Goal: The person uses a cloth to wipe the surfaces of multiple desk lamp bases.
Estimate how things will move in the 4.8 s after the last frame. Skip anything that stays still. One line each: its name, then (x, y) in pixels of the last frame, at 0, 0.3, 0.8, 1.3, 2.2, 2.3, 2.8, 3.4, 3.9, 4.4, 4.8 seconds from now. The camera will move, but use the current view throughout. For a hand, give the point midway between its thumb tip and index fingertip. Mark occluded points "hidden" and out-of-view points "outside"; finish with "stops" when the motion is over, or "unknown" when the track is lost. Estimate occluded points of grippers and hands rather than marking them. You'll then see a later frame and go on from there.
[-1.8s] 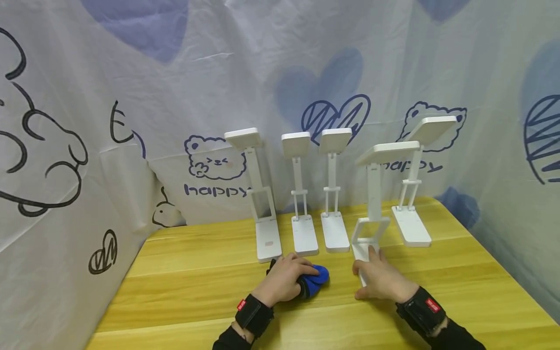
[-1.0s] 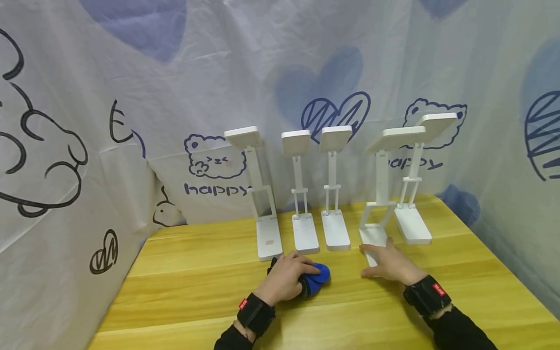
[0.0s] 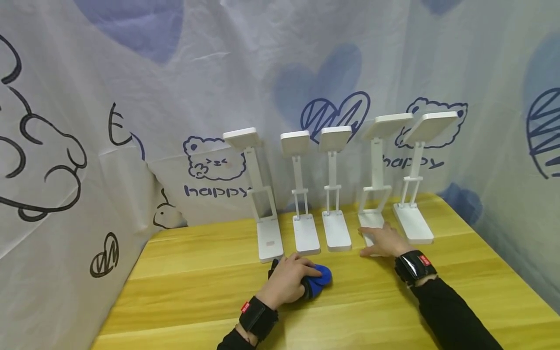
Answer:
white desk lamp with twin-rod stand: (414, 173) (414, 173) (414, 173) (414, 173) (414, 173) (414, 173) (414, 174) (420, 180) (421, 183) (422, 183) (425, 186)
right hand: (353, 236) (352, 233) (351, 230) (352, 228) (385, 209) (389, 211) (393, 214) (395, 222) (404, 219) (410, 194) (413, 198)

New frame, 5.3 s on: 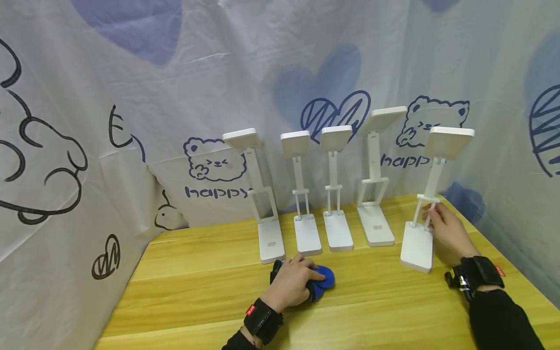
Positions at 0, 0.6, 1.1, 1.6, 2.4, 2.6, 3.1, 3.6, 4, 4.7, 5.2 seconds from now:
white desk lamp with twin-rod stand: (430, 193) (429, 197) (426, 207) (417, 217) (395, 222) (385, 223) (360, 226) (343, 228) stops
blue and black cloth: (317, 284) (316, 284) (316, 283) (316, 283) (316, 284) (316, 284) (315, 280) (312, 277) (312, 278) (315, 278) (331, 277)
left hand: (313, 274) (313, 274) (313, 274) (313, 273) (312, 273) (312, 273) (309, 268) (307, 264) (307, 265) (307, 264) (325, 263)
right hand: (418, 206) (411, 218) (408, 229) (401, 243) (382, 247) (373, 247) (351, 249) (338, 253) stops

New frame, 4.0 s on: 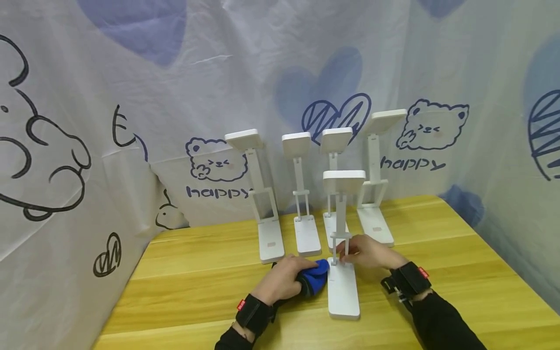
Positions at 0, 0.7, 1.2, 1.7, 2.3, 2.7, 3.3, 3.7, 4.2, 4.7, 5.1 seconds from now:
blue and black cloth: (312, 278) (314, 278) (331, 278) (342, 279) (342, 275) (341, 273) (331, 286) (325, 280) (338, 267) (343, 287) (327, 295)
left hand: (306, 266) (307, 264) (324, 264) (337, 268) (337, 264) (336, 261) (322, 276) (319, 268) (332, 258) (336, 276) (321, 282)
right hand: (335, 254) (335, 254) (334, 252) (332, 250) (332, 245) stops

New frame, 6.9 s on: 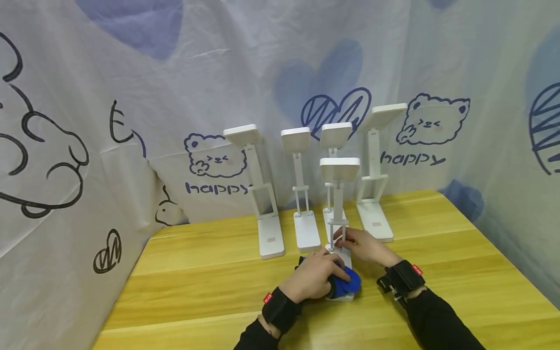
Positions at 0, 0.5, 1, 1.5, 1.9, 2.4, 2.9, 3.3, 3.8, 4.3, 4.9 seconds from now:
blue and black cloth: (342, 285) (325, 280) (333, 263) (345, 273) (344, 285) (331, 290) (321, 276) (330, 264) (344, 270) (337, 290) (312, 282)
left hand: (334, 273) (320, 268) (327, 253) (340, 263) (337, 274) (325, 277) (316, 265) (325, 255) (341, 264) (331, 278) (305, 270)

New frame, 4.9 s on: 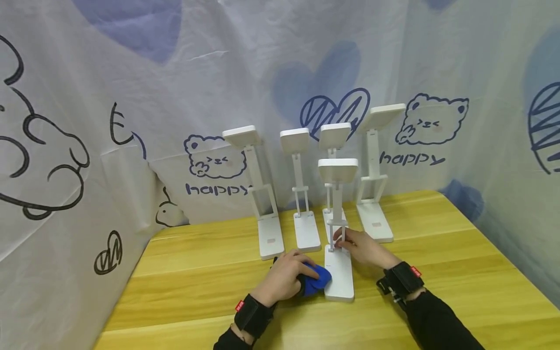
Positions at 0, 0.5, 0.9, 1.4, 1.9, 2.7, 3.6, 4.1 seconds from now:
white desk lamp with twin-rod stand: (338, 218) (347, 218) (365, 218) (395, 216) (417, 210) (422, 200) (423, 201) (425, 197)
right hand: (332, 238) (341, 239) (355, 240) (381, 240) (400, 234) (411, 227) (390, 266) (397, 262)

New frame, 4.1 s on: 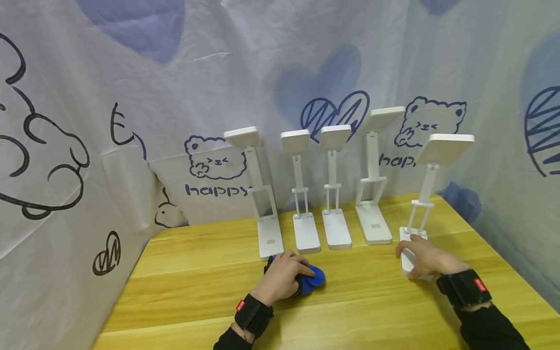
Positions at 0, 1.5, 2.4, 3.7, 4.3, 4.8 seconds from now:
white desk lamp with twin-rod stand: (423, 198) (420, 181) (413, 175) (403, 170) stops
right hand: (396, 263) (391, 238) (389, 232) (383, 222) (383, 214) (361, 220)

